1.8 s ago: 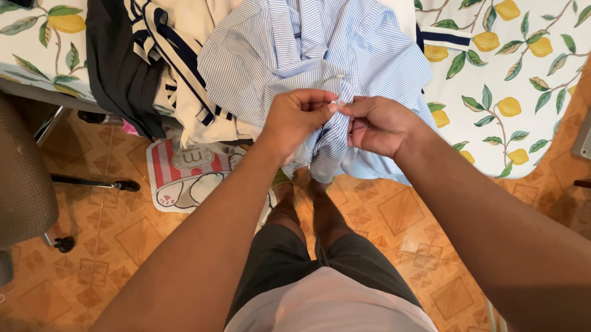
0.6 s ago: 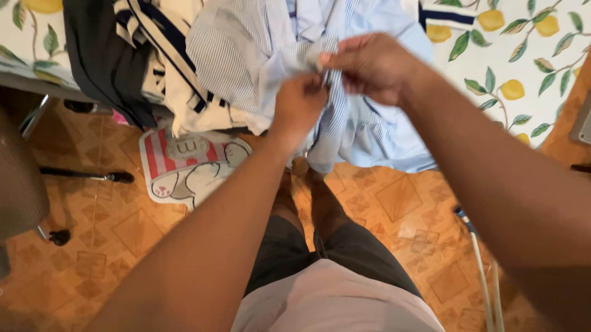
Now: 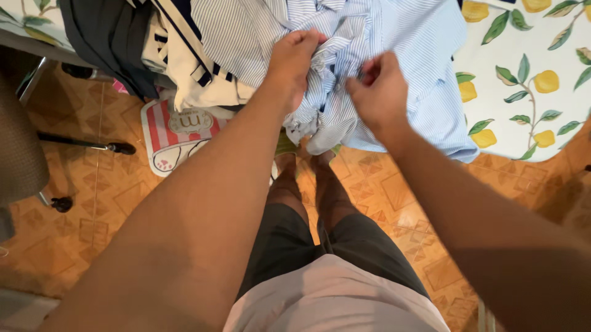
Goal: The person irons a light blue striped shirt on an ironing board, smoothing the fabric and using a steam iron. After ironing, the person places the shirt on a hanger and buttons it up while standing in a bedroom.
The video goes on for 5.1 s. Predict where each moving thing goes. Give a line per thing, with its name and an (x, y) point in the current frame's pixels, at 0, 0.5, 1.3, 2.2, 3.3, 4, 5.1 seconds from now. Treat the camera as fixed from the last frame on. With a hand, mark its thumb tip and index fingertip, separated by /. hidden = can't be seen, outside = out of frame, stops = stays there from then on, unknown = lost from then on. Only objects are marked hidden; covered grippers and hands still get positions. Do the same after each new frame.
light blue striped shirt: (340, 46) (341, 25) (355, 23) (359, 36) (357, 41) stops
left hand: (320, 32)/(327, 38) (320, 37)/(315, 35) (357, 40)/(350, 38) (358, 62)/(355, 60) (356, 80)/(361, 71) (367, 82)/(365, 73) (373, 83)/(367, 76)
right hand: (350, 79)/(373, 70) (353, 77)/(357, 77) (367, 36)/(369, 35) (364, 60)/(373, 64) (370, 77)/(368, 81) (373, 79)/(374, 84) (377, 78)/(371, 82)

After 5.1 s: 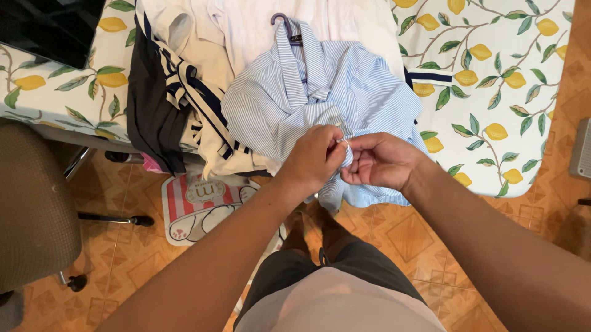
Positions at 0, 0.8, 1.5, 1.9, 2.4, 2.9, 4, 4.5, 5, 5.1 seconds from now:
left hand: (344, 146)/(339, 140) (336, 134)/(335, 131) (329, 131)/(330, 132) (334, 130)/(335, 132) (333, 90)/(329, 92) (311, 78)/(310, 82) (312, 106)/(316, 106) (317, 110)/(321, 100) stops
right hand: (347, 140)/(343, 144) (338, 126)/(346, 141) (347, 123)/(348, 124) (343, 124)/(341, 128) (332, 131)/(340, 120) (331, 108)/(331, 111) (345, 113)/(355, 112) (332, 110)/(342, 116) (331, 115)/(340, 124) (330, 115)/(339, 125)

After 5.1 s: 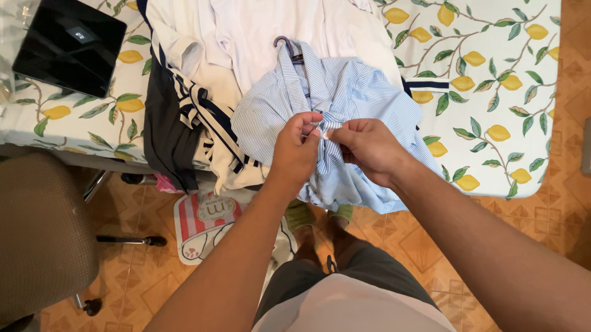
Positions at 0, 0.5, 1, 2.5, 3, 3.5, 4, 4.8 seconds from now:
light blue striped shirt: (332, 124) (332, 118) (323, 118) (325, 130) (323, 132) (326, 128) (322, 131) (328, 130)
left hand: (318, 131)/(321, 118) (318, 136)/(316, 120) (331, 138)/(326, 131) (330, 127)/(331, 130) (299, 107)/(309, 109) (327, 111)/(302, 100) (305, 106)/(300, 103) (310, 124)/(307, 136)
right hand: (330, 132)/(338, 141) (332, 132)/(336, 140) (337, 134)/(339, 138) (343, 114)/(340, 114) (359, 114)/(361, 106) (327, 137)/(339, 138) (339, 129)/(333, 130) (328, 128)/(333, 129)

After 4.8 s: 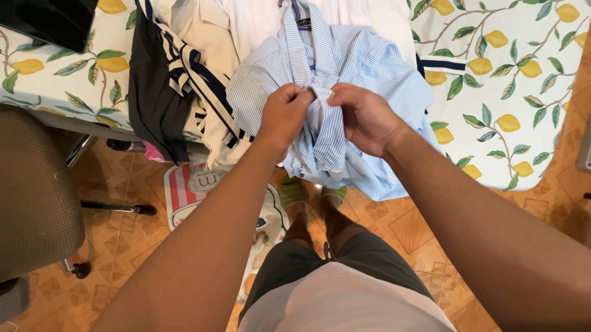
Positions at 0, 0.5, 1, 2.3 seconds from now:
light blue striped shirt: (331, 100) (345, 111) (355, 118) (341, 113)
left hand: (312, 92)/(308, 106) (291, 103)/(295, 108) (282, 104)/(284, 100) (322, 108)/(322, 103)
right hand: (331, 97)/(336, 98) (354, 127)/(357, 130) (330, 157)/(333, 158) (327, 115)/(330, 120)

